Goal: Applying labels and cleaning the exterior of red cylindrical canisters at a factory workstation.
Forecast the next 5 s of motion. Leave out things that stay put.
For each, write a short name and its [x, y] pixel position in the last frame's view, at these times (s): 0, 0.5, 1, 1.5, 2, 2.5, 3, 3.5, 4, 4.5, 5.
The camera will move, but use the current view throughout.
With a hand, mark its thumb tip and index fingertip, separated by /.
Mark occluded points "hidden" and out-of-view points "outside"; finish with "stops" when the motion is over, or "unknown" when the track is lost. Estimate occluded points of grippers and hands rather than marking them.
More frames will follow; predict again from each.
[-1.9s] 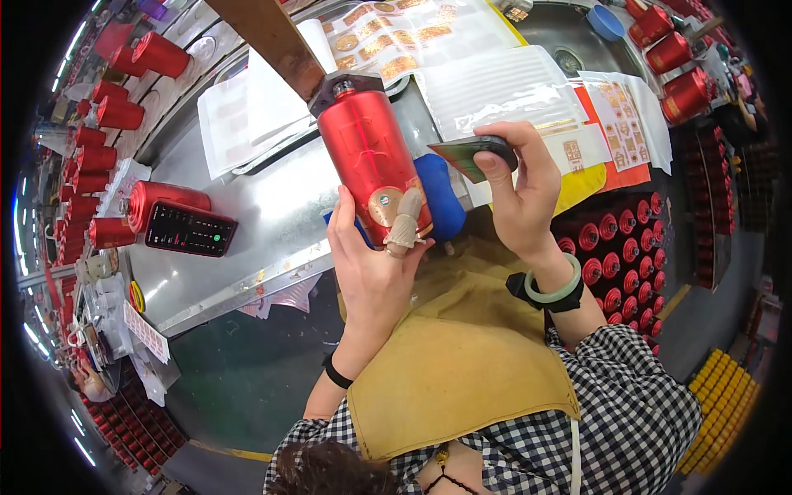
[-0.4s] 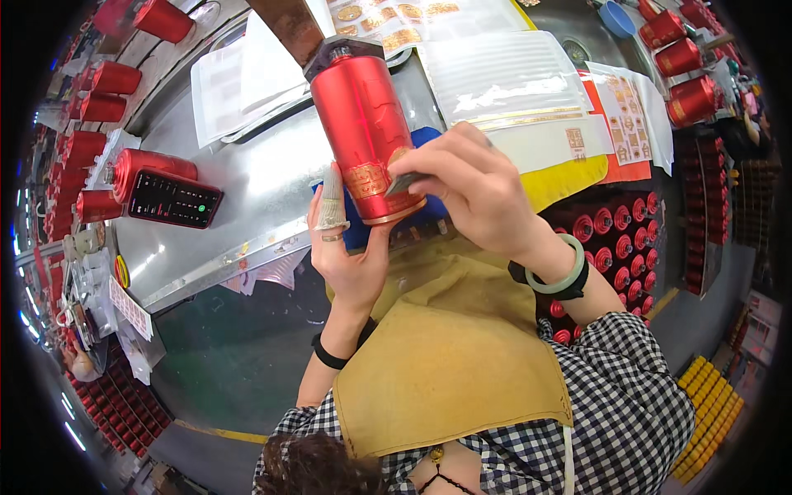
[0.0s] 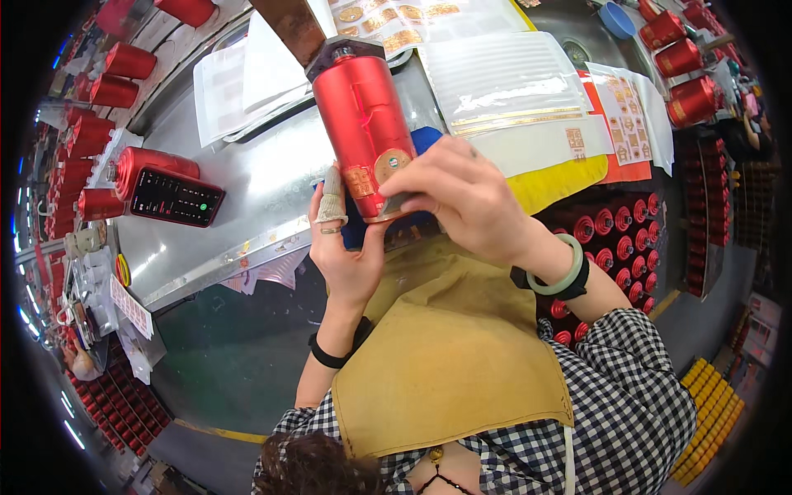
dark green scraper: [396, 202] [401, 202] [408, 200] [391, 103] [459, 131] [465, 162] [456, 160] [459, 150] [470, 138] [466, 123] [440, 115]
left hand: [383, 216]/[338, 177] [386, 209]/[331, 168] [376, 213]/[330, 171] [380, 215]/[331, 169] [395, 218]/[353, 179] [389, 217]/[382, 192] [391, 225]/[398, 193] [400, 215]/[378, 168] [393, 212]/[372, 158] [403, 209]/[399, 163] [403, 206]/[371, 158]
right hand: [408, 198]/[393, 183] [416, 189]/[401, 178] [422, 185]/[411, 172] [398, 111]/[386, 95] [456, 133]/[455, 111] [465, 154]/[463, 129] [457, 150]/[454, 126] [462, 149]/[461, 112] [473, 137]/[476, 105] [474, 125]/[473, 89] [450, 120]/[441, 96]

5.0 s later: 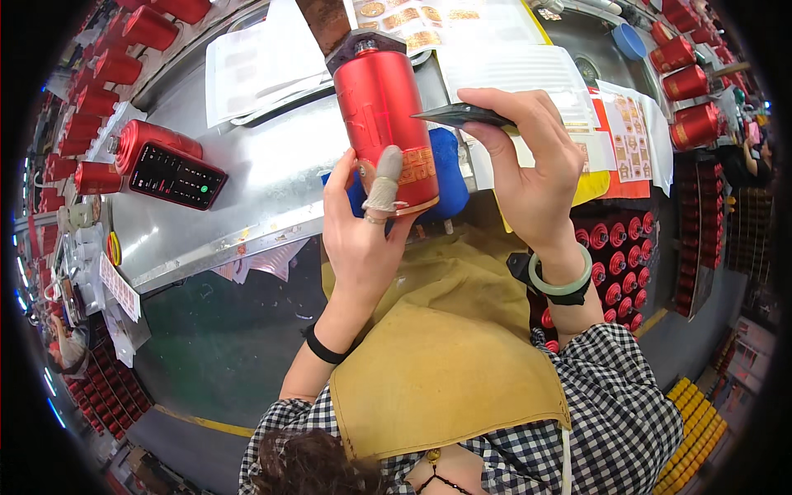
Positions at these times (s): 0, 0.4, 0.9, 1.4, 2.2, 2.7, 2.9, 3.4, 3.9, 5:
dark green scraper: [463, 118] [388, 168] [388, 171] [407, 225] [418, 219] [496, 132] [486, 136] [415, 130] [389, 215] [396, 138]
left hand: [410, 205]/[386, 154] [416, 203]/[337, 146] [408, 203]/[338, 147] [394, 204]/[343, 150] [393, 208]/[354, 156] [396, 211]/[409, 176] [402, 214]/[428, 170] [398, 200]/[343, 151] [413, 204]/[349, 143] [413, 206]/[347, 152]
right hand: [471, 123]/[467, 100] [413, 176]/[397, 164] [419, 184]/[401, 178] [431, 207]/[414, 205] [442, 210]/[426, 207] [499, 129]/[508, 106] [487, 133]/[497, 110] [437, 144]/[422, 126] [426, 196]/[410, 191] [423, 148]/[409, 138]

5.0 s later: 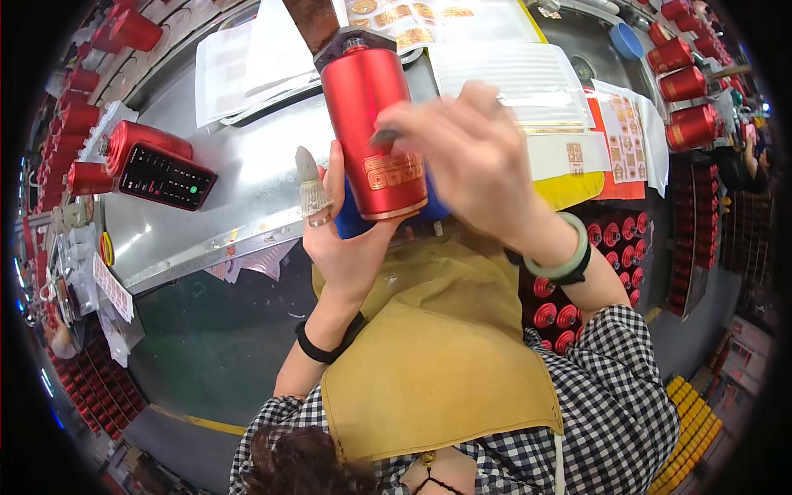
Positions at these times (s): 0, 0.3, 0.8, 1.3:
dark green scraper: [386, 136] [371, 131] [381, 268] [429, 191]
left hand: [404, 206]/[338, 150] [412, 200]/[334, 143] [387, 210]/[337, 155] [389, 212]/[336, 151]
right hand: [414, 147]/[400, 137] [404, 138]/[388, 123] [419, 272]/[394, 265] [423, 196]/[418, 170]

